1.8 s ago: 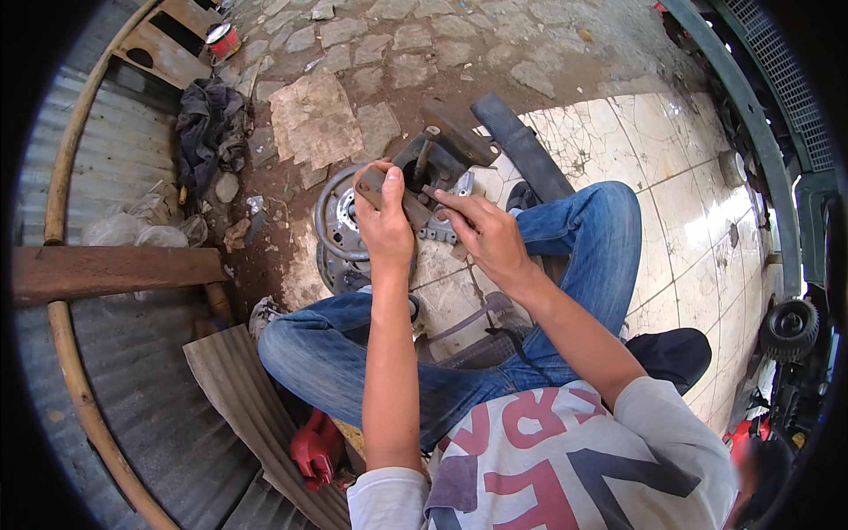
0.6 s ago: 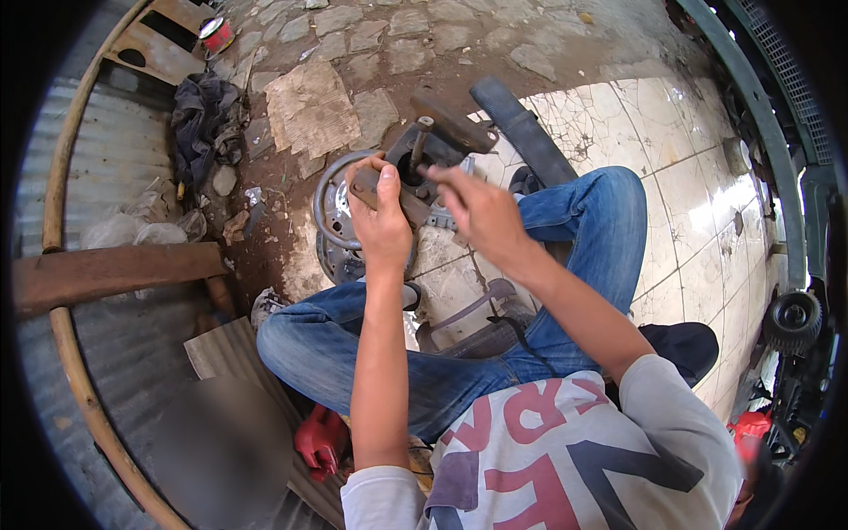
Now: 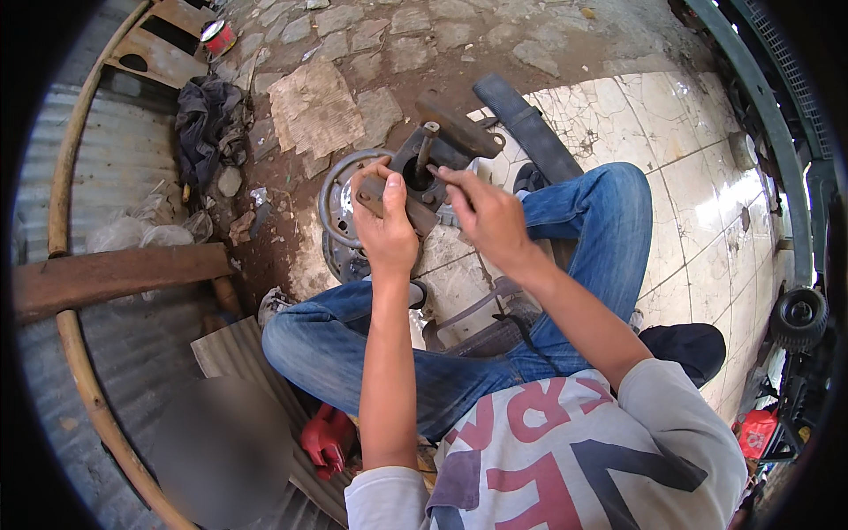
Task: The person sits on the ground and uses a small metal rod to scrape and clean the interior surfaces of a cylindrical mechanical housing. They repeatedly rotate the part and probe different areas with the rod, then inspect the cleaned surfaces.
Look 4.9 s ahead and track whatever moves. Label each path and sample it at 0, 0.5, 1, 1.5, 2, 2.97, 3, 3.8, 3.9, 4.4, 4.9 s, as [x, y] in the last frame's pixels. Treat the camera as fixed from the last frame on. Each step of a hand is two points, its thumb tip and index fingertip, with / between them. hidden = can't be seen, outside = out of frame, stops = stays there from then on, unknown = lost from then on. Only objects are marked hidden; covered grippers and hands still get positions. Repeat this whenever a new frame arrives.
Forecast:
rusty metal housing with brackets and central shaft: [419, 174] [407, 175] [408, 175] [408, 178] [398, 182] [375, 165] [374, 166] [387, 158] [385, 157] [388, 154] [395, 156]
small metal rod: [440, 175] [422, 197] [430, 177] [433, 186] [460, 174] [482, 225] [476, 226] [460, 219] [460, 219] [463, 219] [478, 183]
left hand: [387, 176]/[387, 170] [368, 181]/[379, 175] [376, 174]/[381, 169] [371, 163]/[377, 164] [359, 168]/[372, 166] [326, 153]/[343, 151] [322, 155]/[339, 152] [333, 147]/[336, 130] [331, 146]/[337, 129] [337, 147]/[343, 126] [354, 154]/[358, 131]
right hand: [449, 198]/[443, 179] [438, 209]/[431, 191] [440, 202]/[434, 185] [442, 204]/[440, 186] [456, 189]/[454, 172] [484, 224]/[478, 217] [480, 226]/[474, 221] [459, 223]/[457, 213] [457, 224]/[454, 216] [462, 222]/[461, 217] [483, 194]/[487, 188]

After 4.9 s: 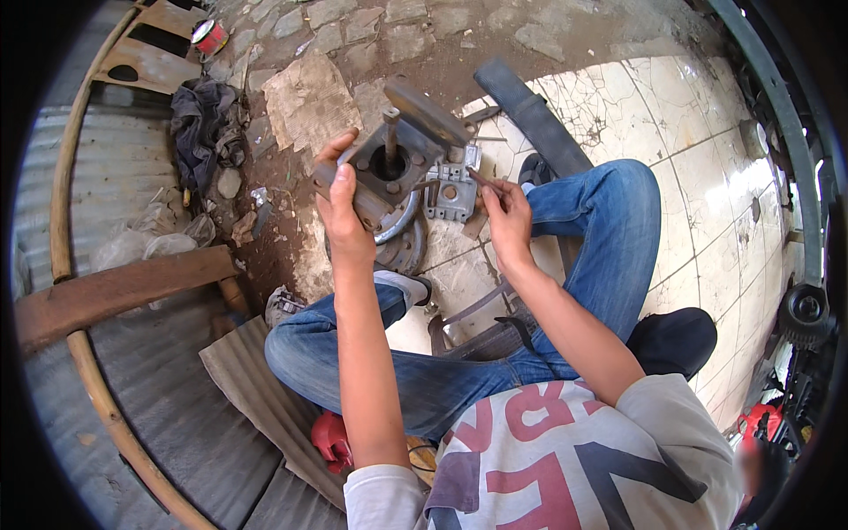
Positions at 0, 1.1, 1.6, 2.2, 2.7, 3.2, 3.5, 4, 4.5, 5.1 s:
rusty metal housing with brackets and central shaft: [388, 163] [402, 178] [405, 174] [408, 179] [410, 174] [404, 175] stops
small metal rod: [481, 180] [425, 196] [435, 176] [426, 187] [436, 178] [425, 190] [446, 196] [438, 188] [431, 186] [433, 180]
left hand: [343, 166]/[349, 136] [363, 182]/[364, 150] [366, 183]/[367, 150] [363, 186]/[370, 153] [365, 182]/[375, 155] [360, 184]/[370, 156] [355, 184]/[366, 160] [357, 183]/[369, 156] [362, 182]/[371, 159] [362, 183]/[370, 169]
right hand: [486, 192]/[490, 185] [437, 209]/[429, 190] [443, 199]/[436, 181] [440, 209]/[434, 193] [449, 201]/[443, 180] [439, 212]/[429, 183] [452, 203]/[438, 184] [438, 202]/[439, 182] stops

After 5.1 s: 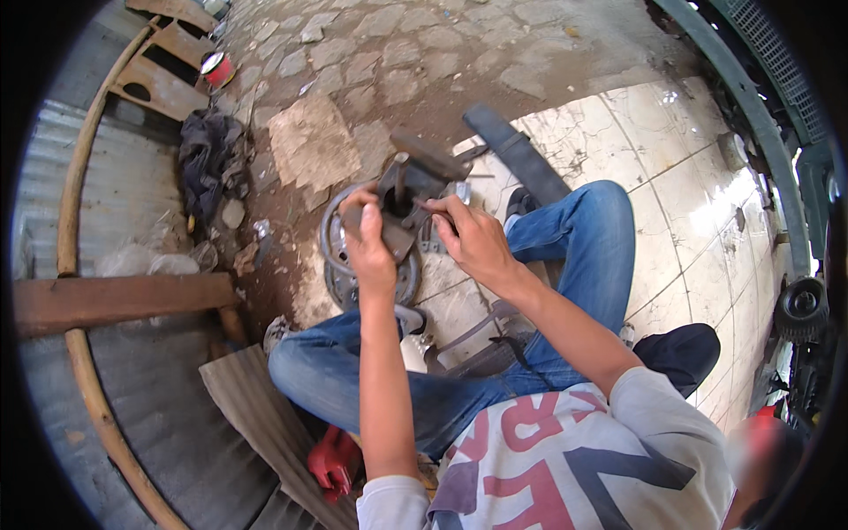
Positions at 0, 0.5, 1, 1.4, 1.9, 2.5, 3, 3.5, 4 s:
rusty metal housing with brackets and central shaft: [399, 200] [404, 193] [413, 207] [411, 212] [401, 214] [423, 205] [416, 198] [411, 212] [414, 207]
small metal rod: [428, 205] [425, 212] [432, 228] [425, 227] [419, 229] [433, 237] [428, 230] [428, 227] [428, 222]
left hand: [366, 206]/[373, 195] [377, 194]/[385, 188] [378, 176]/[372, 170] [371, 178]/[381, 173] [360, 196]/[371, 189] [387, 179]/[391, 180] [381, 170]/[390, 169] [376, 183]/[387, 179] [377, 182]/[387, 176]
right hand: [435, 224]/[434, 207] [438, 223]/[437, 209] [431, 241]/[433, 225] [428, 244]/[429, 227] [428, 248]/[427, 231] [438, 246]/[438, 226] [438, 238]/[436, 222] [438, 243]/[436, 227] [434, 242]/[431, 228]

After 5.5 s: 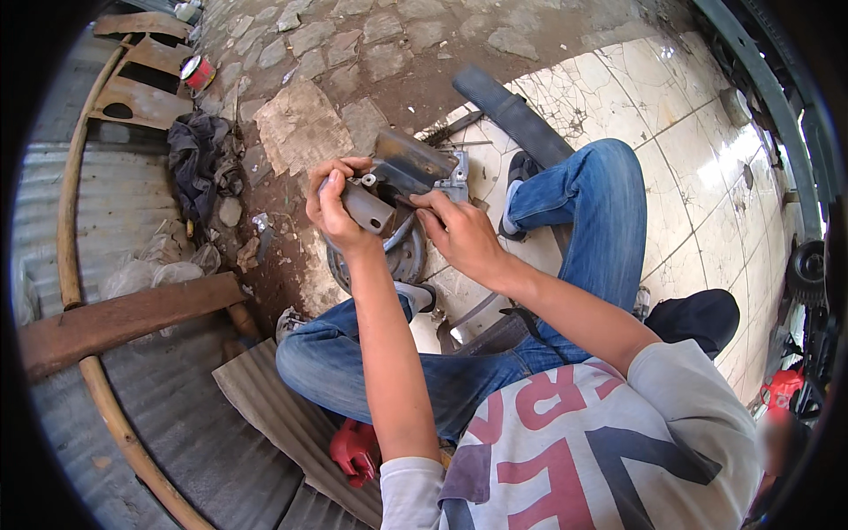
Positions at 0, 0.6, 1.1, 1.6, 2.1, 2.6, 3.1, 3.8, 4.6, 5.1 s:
rusty metal housing with brackets and central shaft: [387, 192] [397, 172] [397, 168] [395, 174] [399, 166] [403, 167] [406, 177] [403, 193] stops
small metal rod: [412, 203] [418, 187] [431, 182] [427, 186] [422, 182] [426, 196] [419, 207] [421, 218] [418, 203] [418, 211]
left hand: [334, 174]/[346, 167] [340, 172]/[354, 161] [341, 172]/[356, 163] [354, 180]/[370, 135] [359, 158]/[384, 118] [358, 120]/[390, 139] [355, 126]/[379, 152] [331, 152]/[381, 165] [315, 165]/[369, 175] [318, 164]/[371, 175]
right hand: [424, 215]/[419, 198] [426, 194]/[421, 184] [434, 187]/[431, 174] [436, 199]/[432, 187] [429, 196]/[426, 185] [425, 202]/[419, 192] [429, 210]/[424, 195] [426, 225]/[422, 209] [424, 222]/[420, 203] [424, 229]/[420, 209]

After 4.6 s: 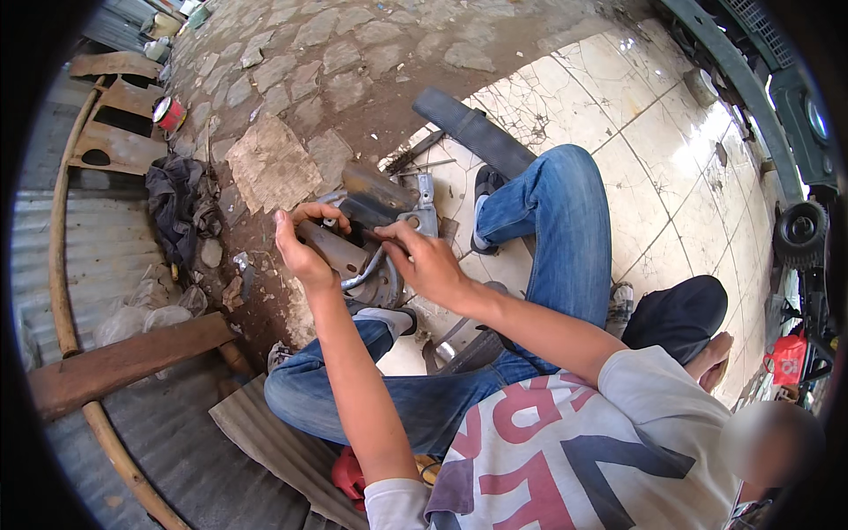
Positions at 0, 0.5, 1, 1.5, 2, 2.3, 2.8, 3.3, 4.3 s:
small metal rod: [379, 236] [380, 243] [373, 246] [376, 232] [373, 240] [372, 244] [384, 252] [384, 247] [372, 253]
left hand: [276, 212]/[328, 215] [279, 210]/[330, 214] [279, 207]/[328, 211] [282, 215]/[335, 216] [282, 217]/[335, 218] [282, 220]/[338, 221] [277, 217]/[331, 217] [266, 230]/[324, 226] [296, 243]/[314, 239]
right hand: [387, 253]/[381, 236] [387, 260]/[382, 241] [382, 256]/[375, 237] [383, 252]/[371, 235] [382, 250]/[378, 237] [383, 252]/[377, 240] [395, 266]/[384, 240] [392, 272]/[382, 254] [385, 267]/[377, 249]

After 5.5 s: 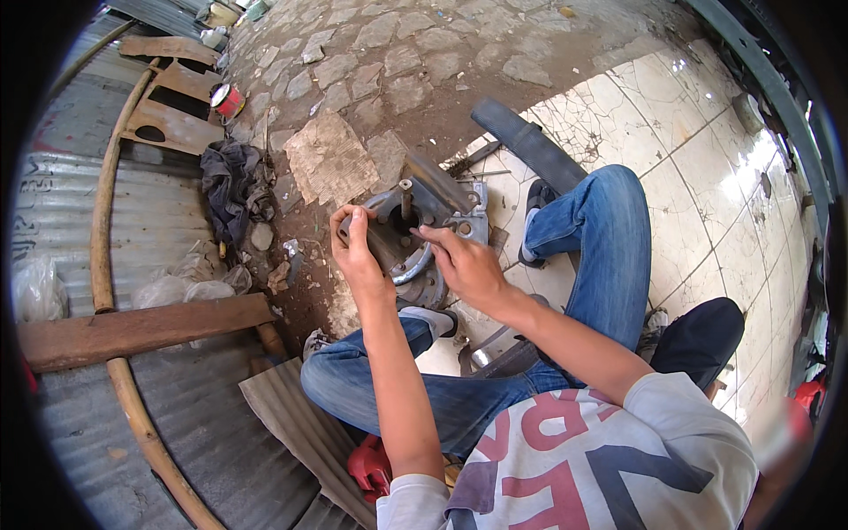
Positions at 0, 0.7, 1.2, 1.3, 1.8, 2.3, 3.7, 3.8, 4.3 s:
rusty metal housing with brackets and central shaft: [404, 220] [421, 209] [419, 205] [418, 203] [430, 206] [422, 205] [421, 210] [420, 209] [431, 202]
small metal rod: [421, 235] [435, 234] [437, 222] [435, 221] [450, 223] [448, 220] [447, 135] [448, 134] [465, 137]
left hand: [356, 211]/[357, 205] [388, 222]/[410, 177] [392, 208]/[416, 164] [391, 200]/[417, 166] [390, 184]/[405, 181] [384, 179]/[382, 156] [368, 204]/[384, 177] [373, 202]/[398, 177] [380, 168]/[404, 180]
right hand: [436, 246]/[426, 229] [446, 245]/[439, 228] [446, 228]/[437, 213] [445, 228]/[435, 213] [450, 233]/[444, 217] [448, 230]/[442, 216] [452, 144]/[445, 125] [454, 140]/[447, 122] [467, 143]/[464, 125]

